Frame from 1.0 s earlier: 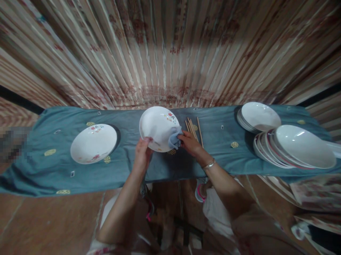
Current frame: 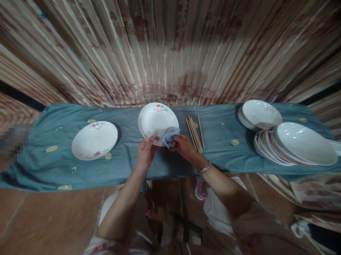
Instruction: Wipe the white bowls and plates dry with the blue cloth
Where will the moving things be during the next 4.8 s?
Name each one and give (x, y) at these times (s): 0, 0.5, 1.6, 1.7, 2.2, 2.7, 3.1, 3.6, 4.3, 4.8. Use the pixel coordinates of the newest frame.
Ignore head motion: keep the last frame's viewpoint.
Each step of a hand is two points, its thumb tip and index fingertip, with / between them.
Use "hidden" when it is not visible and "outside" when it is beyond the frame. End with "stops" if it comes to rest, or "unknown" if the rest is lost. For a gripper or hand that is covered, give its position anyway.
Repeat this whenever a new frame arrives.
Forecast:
white floral bowl: (158, 125) (169, 126) (172, 128) (172, 129) (174, 133) (170, 134) (172, 134) (173, 130) (170, 127) (173, 133)
blue cloth: (170, 139) (185, 135) (205, 116) (188, 124) (183, 134) (176, 133) (179, 136) (181, 135) (178, 136) (183, 136)
left hand: (154, 137)/(156, 138) (164, 147)/(167, 134) (169, 140)/(167, 136) (170, 141)/(168, 136) (174, 144)/(174, 142) (172, 143)/(172, 141) (173, 145)/(172, 143) (170, 144)/(170, 144) (168, 141)/(168, 139) (174, 148)/(172, 135)
right hand: (171, 136)/(171, 137) (187, 132)/(187, 134) (213, 120)/(211, 104) (193, 131)/(188, 112) (187, 126)/(185, 109) (177, 133)/(174, 114) (182, 127)/(179, 111) (190, 120)/(183, 116) (179, 127)/(171, 131) (185, 121)/(178, 124)

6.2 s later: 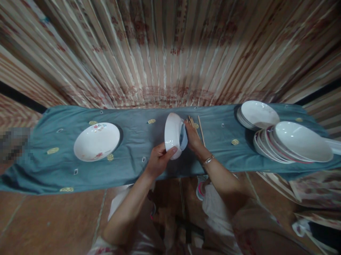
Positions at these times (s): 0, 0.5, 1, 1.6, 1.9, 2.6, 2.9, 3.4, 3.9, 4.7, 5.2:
white floral bowl: (174, 135) (172, 132) (174, 144) (174, 141) (175, 142) (168, 133) (169, 132) (180, 137) (186, 140) (189, 126) (177, 136)
blue cloth: (182, 137) (183, 136) (185, 141) (181, 146) (184, 146) (184, 139) (185, 139) (196, 136) (200, 138) (186, 125) (189, 141)
left hand: (179, 148)/(177, 152) (179, 148)/(177, 143) (172, 145)/(171, 151) (182, 146)/(178, 147) (184, 147)/(178, 150) (175, 144)/(172, 143) (177, 145)/(174, 143) (172, 137)/(170, 145) (187, 145)/(184, 143) (195, 143)/(189, 147) (186, 151)/(182, 153)

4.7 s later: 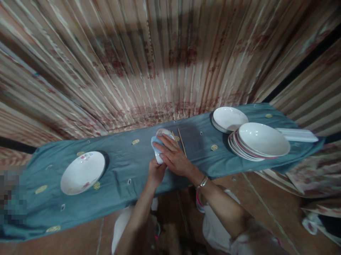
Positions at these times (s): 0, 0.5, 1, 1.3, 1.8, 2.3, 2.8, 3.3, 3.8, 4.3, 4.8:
white floral bowl: (163, 145) (154, 156) (156, 157) (154, 158) (149, 162) (148, 163) (150, 161) (152, 162) (150, 160) (144, 158) (144, 158)
blue cloth: (157, 145) (163, 159) (167, 158) (166, 159) (160, 166) (158, 168) (156, 166) (159, 165) (163, 161) (157, 167) (153, 172)
left hand: (169, 160)/(166, 164) (162, 169)/(161, 171) (163, 172)/(160, 172) (163, 172)/(159, 166) (155, 170)/(156, 162) (156, 172)/(156, 164) (158, 174)/(157, 166) (160, 174)/(159, 170) (156, 172)/(155, 165) (149, 167)/(146, 156) (149, 167)/(145, 159)
right hand: (160, 156)/(152, 144) (157, 149)/(151, 138) (162, 139)/(158, 136) (160, 140)/(156, 137) (153, 156)/(147, 146) (153, 156)/(146, 146) (152, 157)/(144, 146) (153, 152)/(145, 144) (158, 150)/(156, 139) (156, 164)/(155, 150) (152, 172)/(146, 157)

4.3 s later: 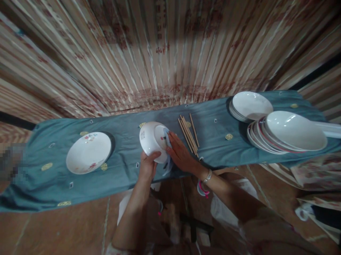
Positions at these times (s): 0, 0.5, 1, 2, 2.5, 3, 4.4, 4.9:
blue cloth: (168, 152) (165, 158) (170, 160) (168, 158) (164, 158) (165, 162) (169, 157) (161, 162)
right hand: (167, 149)/(166, 134) (164, 157)/(158, 141) (164, 151)/(160, 133) (166, 148)/(162, 135) (165, 155)/(160, 141) (162, 158)/(151, 145) (168, 142)/(165, 132) (163, 155)/(158, 141)

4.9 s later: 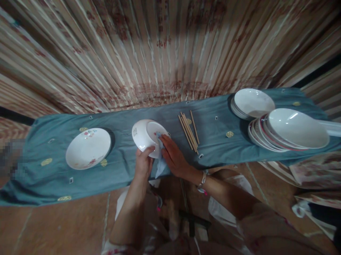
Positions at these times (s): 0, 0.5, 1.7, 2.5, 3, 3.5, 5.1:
white floral bowl: (150, 138) (158, 139) (163, 138) (161, 139) (156, 135) (156, 133) (215, 102)
blue cloth: (160, 159) (167, 160) (173, 164) (176, 145) (171, 153) (167, 160) (206, 134)
left hand: (155, 146)/(151, 135) (163, 149)/(158, 138) (167, 154)/(165, 147) (172, 156)/(168, 152) (172, 150)/(166, 150) (167, 146)/(165, 140) (186, 143)/(182, 127)
right hand: (163, 151)/(158, 137) (163, 147)/(156, 132) (163, 145)/(151, 132) (172, 122)/(165, 122) unknown

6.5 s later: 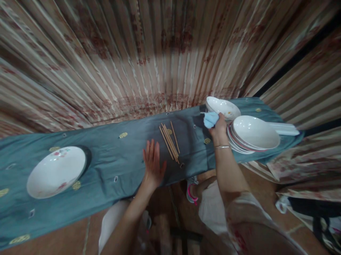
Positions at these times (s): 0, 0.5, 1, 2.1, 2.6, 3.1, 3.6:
blue cloth: (210, 120) (211, 120) hidden (145, 160) (143, 161) (146, 167) (153, 163)
white floral bowl: (56, 172) (56, 172) (56, 172) (65, 171) (97, 160) (118, 157) (122, 149)
left hand: (164, 159)/(158, 144) (163, 160)/(157, 145) (141, 160)/(132, 145) (91, 172)/(94, 166) (118, 167)/(123, 158) (137, 167)/(132, 153) (119, 156)/(124, 152)

